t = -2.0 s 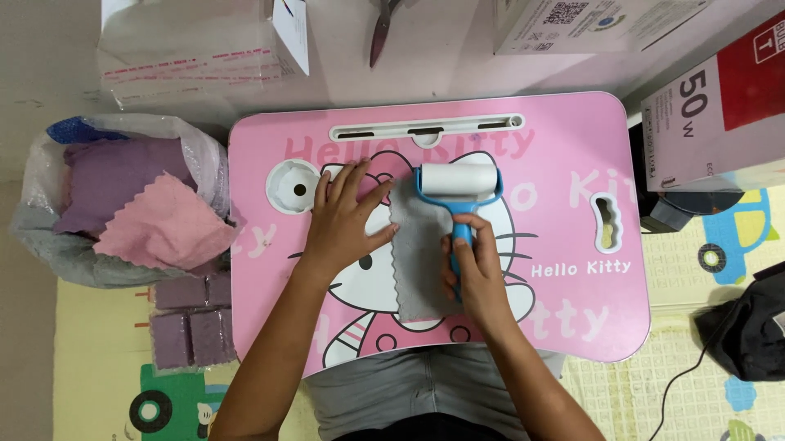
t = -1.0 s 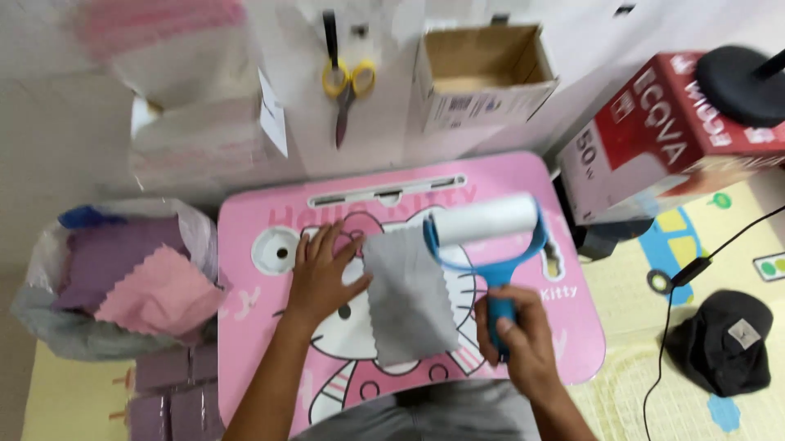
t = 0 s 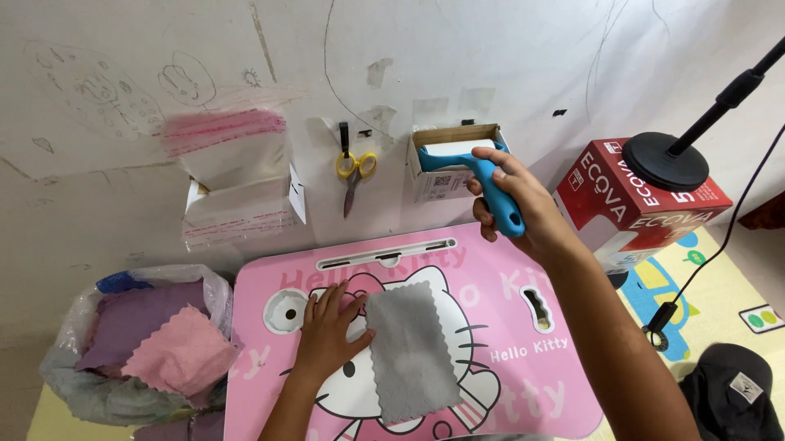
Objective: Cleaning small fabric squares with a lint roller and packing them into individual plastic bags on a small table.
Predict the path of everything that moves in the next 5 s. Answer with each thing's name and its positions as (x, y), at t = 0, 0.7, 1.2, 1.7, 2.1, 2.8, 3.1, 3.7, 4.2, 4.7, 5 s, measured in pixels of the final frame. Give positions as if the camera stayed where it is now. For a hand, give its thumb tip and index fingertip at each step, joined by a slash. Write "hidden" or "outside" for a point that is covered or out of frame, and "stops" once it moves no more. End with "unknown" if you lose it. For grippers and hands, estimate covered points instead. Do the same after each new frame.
layered grey and purple fabric squares: (412, 352) (412, 352) (412, 352) (406, 338) (403, 330) (400, 318) (399, 325) stops
left hand: (373, 332)/(363, 297) (370, 331)/(361, 294) (361, 304)/(358, 282) (358, 294)/(352, 283) (356, 287)/(357, 273) (350, 291)/(353, 284) (357, 333)/(358, 330) (361, 356)/(364, 351) stops
right hand: (497, 175)/(473, 149) (526, 152)/(495, 144) (471, 260)/(469, 259) (415, 282)/(414, 269) (413, 279)/(410, 262) (427, 277)/(423, 270) (438, 324)/(431, 321) (439, 338)/(434, 336) stops

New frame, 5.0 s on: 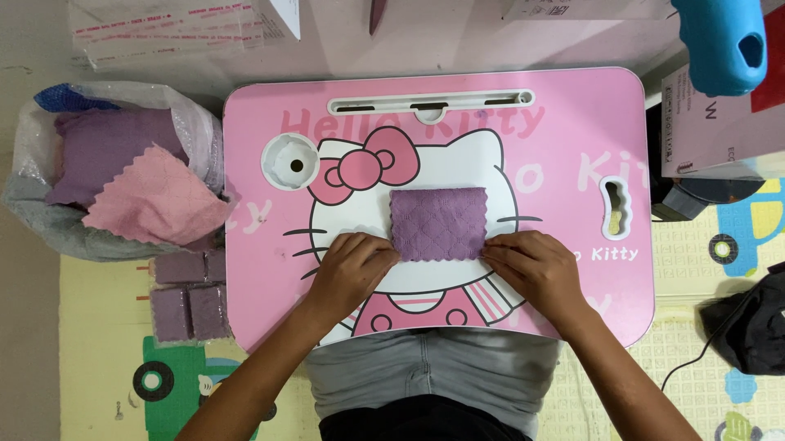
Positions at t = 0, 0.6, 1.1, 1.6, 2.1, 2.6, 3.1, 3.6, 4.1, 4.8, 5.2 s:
blue lint roller with white roll: (718, 34) (718, 34) (718, 34) (718, 34) (718, 34) (718, 34) outside (510, 257) (479, 256) (500, 267) (459, 222)
left hand: (393, 257)/(396, 255) (394, 261)/(396, 256) (400, 250)/(408, 251) (389, 205)/(394, 188) (404, 226)/(399, 179) (405, 232)/(402, 183) (406, 233)/(403, 185) (404, 243)/(402, 178) (400, 247)/(397, 177) (399, 250)/(398, 181) (398, 257)/(391, 180)
right hand: (491, 253)/(487, 250) (489, 260)/(485, 255) (480, 263)/(476, 261) (418, 284)/(413, 277) (483, 225)/(461, 212) outside outside (537, 324)/(532, 284) (493, 306)/(487, 276) (536, 302)/(515, 280) (504, 243)/(480, 236)

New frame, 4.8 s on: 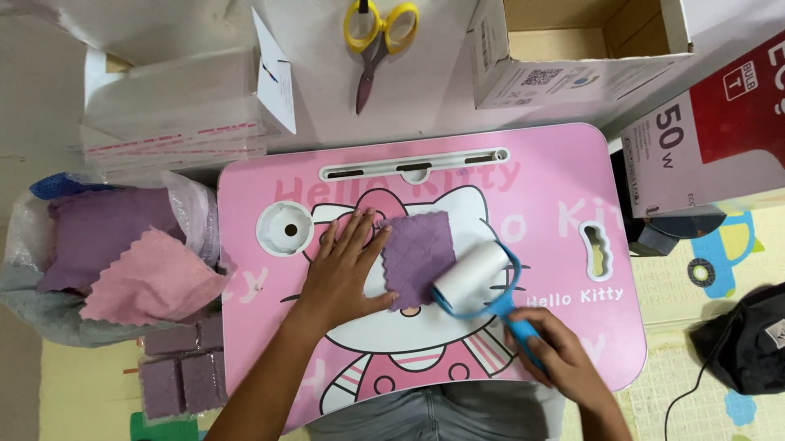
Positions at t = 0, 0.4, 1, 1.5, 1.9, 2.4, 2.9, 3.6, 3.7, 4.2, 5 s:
blue lint roller with white roll: (493, 300) (450, 261) (486, 297) (451, 247) (469, 294) (441, 271) (461, 307) (445, 240) (448, 252) (463, 296) (468, 323)
right hand: (530, 334)/(509, 314) (495, 280)/(472, 275) (524, 333)/(499, 312) (459, 292)/(455, 261) (492, 336)/(480, 313) (478, 303)/(454, 288) (492, 345)/(476, 325) (454, 287)/(449, 252) (463, 300)/(455, 268) (496, 333)/(477, 311) (489, 368)/(480, 345)

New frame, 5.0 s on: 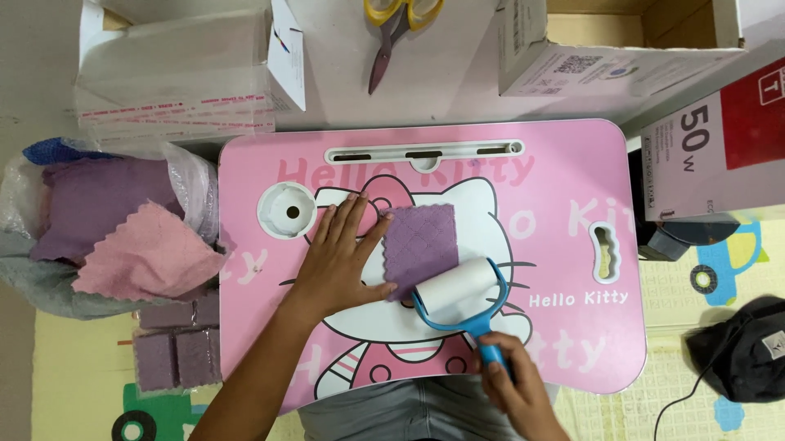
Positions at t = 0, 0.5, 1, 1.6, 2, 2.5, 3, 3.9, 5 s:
blue lint roller with white roll: (470, 316) (454, 237) (476, 302) (508, 315) (539, 297) (542, 296) (538, 294) (433, 248) (442, 232)
layered grey and purple fabric squares: (420, 250) (420, 250) (420, 250) (423, 252) (416, 252) (444, 244) (425, 246) stops
left hand: (392, 284)/(388, 214) (394, 289)/(385, 213) (394, 287)/(387, 213) (423, 258)/(457, 234) (433, 251)/(443, 240) (450, 227)/(459, 223) (346, 264)/(360, 246) (357, 255)/(364, 223) (372, 259)/(378, 228)
right hand: (489, 362)/(481, 339) (457, 281)/(457, 255) (495, 346)/(485, 324) (531, 367)/(526, 345) (549, 344)/(549, 323) (551, 342)/(553, 321) (549, 340)/(549, 319) (452, 289)/(444, 267) (449, 271)/(446, 244)

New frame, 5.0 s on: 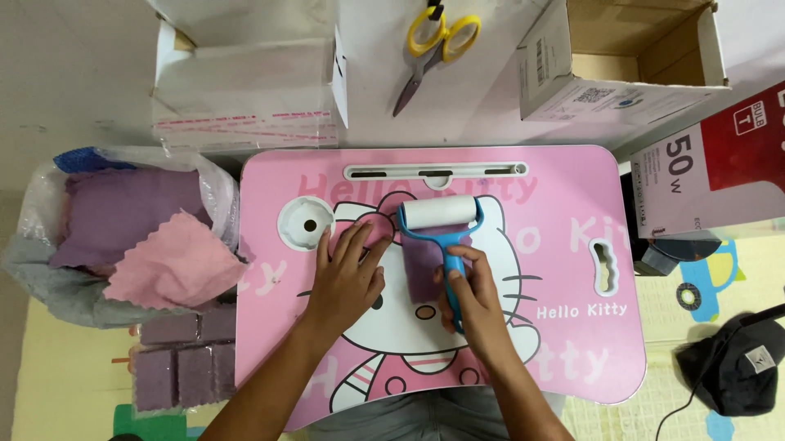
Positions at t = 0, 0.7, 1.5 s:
blue lint roller with white roll: (445, 239) (450, 279) (457, 301)
left hand: (378, 266)/(386, 235) (385, 274)/(389, 234) (391, 283)/(395, 239)
right hand: (453, 275)/(449, 251) (466, 321)/(461, 301) (477, 341)/(468, 324)

